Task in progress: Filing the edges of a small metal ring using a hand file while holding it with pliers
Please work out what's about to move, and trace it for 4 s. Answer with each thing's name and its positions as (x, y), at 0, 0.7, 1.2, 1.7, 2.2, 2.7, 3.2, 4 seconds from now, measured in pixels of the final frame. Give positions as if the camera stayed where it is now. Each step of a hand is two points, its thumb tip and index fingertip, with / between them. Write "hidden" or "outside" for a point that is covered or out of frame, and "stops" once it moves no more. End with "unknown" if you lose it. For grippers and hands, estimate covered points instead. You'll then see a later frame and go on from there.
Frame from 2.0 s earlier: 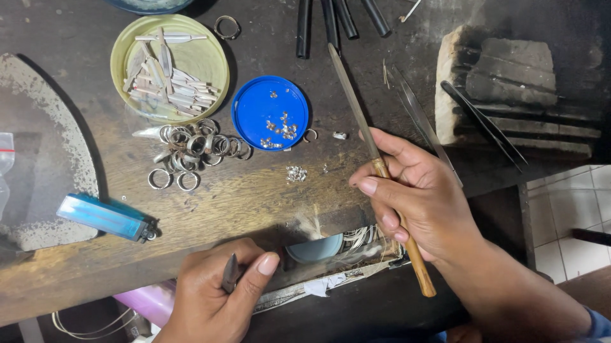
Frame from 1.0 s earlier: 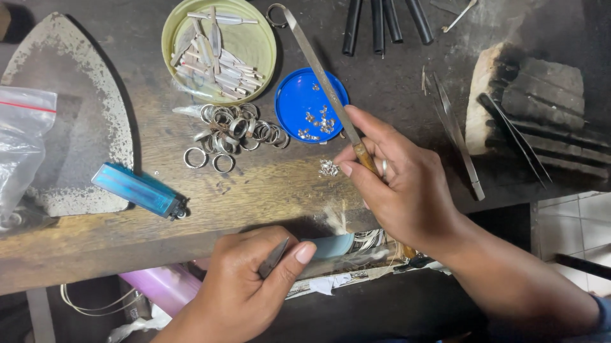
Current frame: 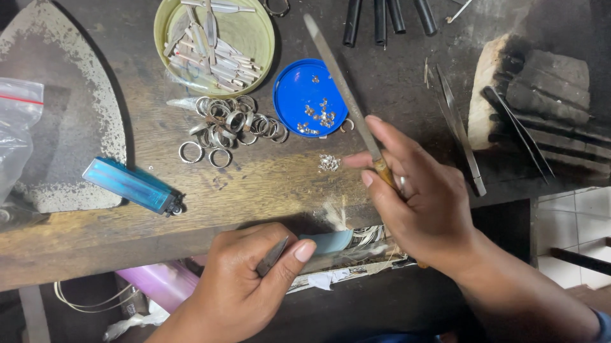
hand file with wooden handle: (368, 140) (387, 145) (376, 152) (380, 155) (360, 163) (378, 165) (382, 164) (349, 265)
needle-nose pliers with black handles: (268, 261) (265, 262) (264, 265) (273, 264) (273, 271) (270, 274) (271, 274) (290, 270)
left hand: (310, 245)/(284, 272) (309, 243)/(293, 267) (308, 250)/(293, 272) (313, 253)/(293, 279) (317, 260)/(293, 289) (314, 261)/(290, 288) (313, 260)/(290, 284) (336, 263)/(341, 276)
right hand: (370, 173)/(374, 120) (386, 176)/(399, 130) (385, 183)/(387, 134) (382, 187)/(390, 141) (367, 191)/(369, 147) (374, 190)/(387, 147) (378, 189)/(394, 154) (348, 265)/(373, 258)

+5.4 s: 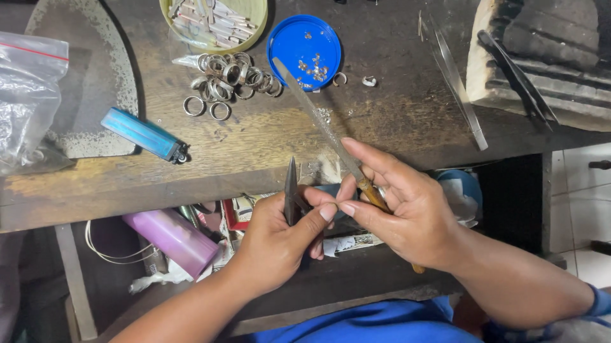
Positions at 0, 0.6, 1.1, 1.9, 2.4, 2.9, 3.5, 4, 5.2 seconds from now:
hand file with wooden handle: (349, 164) (343, 165) (368, 163) (376, 154) (371, 150) (367, 151) (363, 146) (357, 145) (353, 149)
needle-nose pliers with black handles: (292, 200) (292, 201) (300, 202) (325, 218) (323, 217) (321, 217) (321, 221) (323, 223) (322, 226)
left hand: (333, 208)/(337, 214) (332, 207)/(329, 218) (330, 205)/(335, 220) (341, 221)/(326, 228) (335, 221)/(318, 224) (334, 220)/(312, 226) (340, 225)/(321, 243) (343, 228)/(316, 246) (341, 233)/(316, 248)
right hand: (345, 211)/(348, 141) (343, 209)/(343, 146) (354, 201)/(357, 126) (360, 192)/(369, 121) (356, 195)/(369, 124) (356, 197)/(366, 124) (359, 205)/(367, 133) (358, 207)/(368, 139) (358, 210)/(367, 146)

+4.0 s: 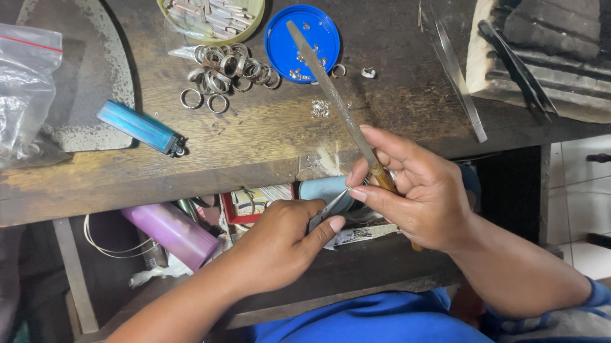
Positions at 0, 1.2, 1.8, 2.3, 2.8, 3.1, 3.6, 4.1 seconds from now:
hand file with wooden handle: (356, 135) (352, 140) (367, 124) (396, 119) (406, 228) (386, 212) (390, 215) (426, 180)
needle-nose pliers with black handles: (322, 214) (321, 218) (313, 206) (315, 201) (318, 198) (318, 196) (317, 195) (317, 213)
tiny silver ring: (348, 189) (349, 193) (339, 183) (339, 178) (341, 175) (342, 173) (342, 172) (342, 195)
left hand: (342, 219)/(315, 237) (340, 224)/(315, 239) (329, 210)/(303, 230) (330, 203)/(305, 222) (326, 200)/(307, 218) (322, 200)/(311, 215) (327, 198)/(307, 221) (330, 223)/(311, 231)
right hand: (357, 198)/(367, 129) (357, 201)/(366, 137) (372, 174)/(377, 118) (407, 164)/(405, 113) (416, 233)/(401, 205) (394, 218)/(376, 199) (400, 223)/(383, 199) (442, 203)/(434, 169)

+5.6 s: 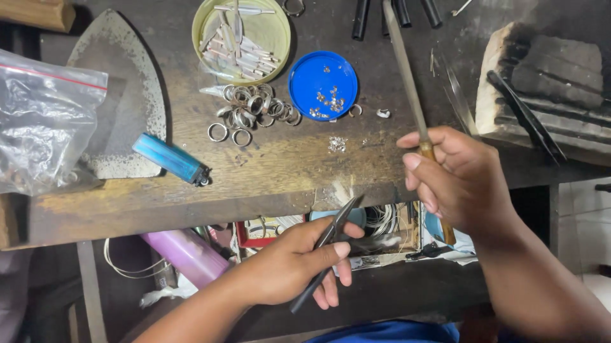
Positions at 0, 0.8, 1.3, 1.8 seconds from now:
hand file with wooden handle: (420, 122) (354, 129) (349, 131) (356, 169)
left hand: (349, 246)/(359, 237) (351, 254)/(364, 245) (350, 254)/(363, 245) (352, 246)/(339, 268)
right hand: (408, 159)/(403, 150) (378, 153)/(368, 127) (376, 156)/(364, 125) (381, 193)/(370, 158)

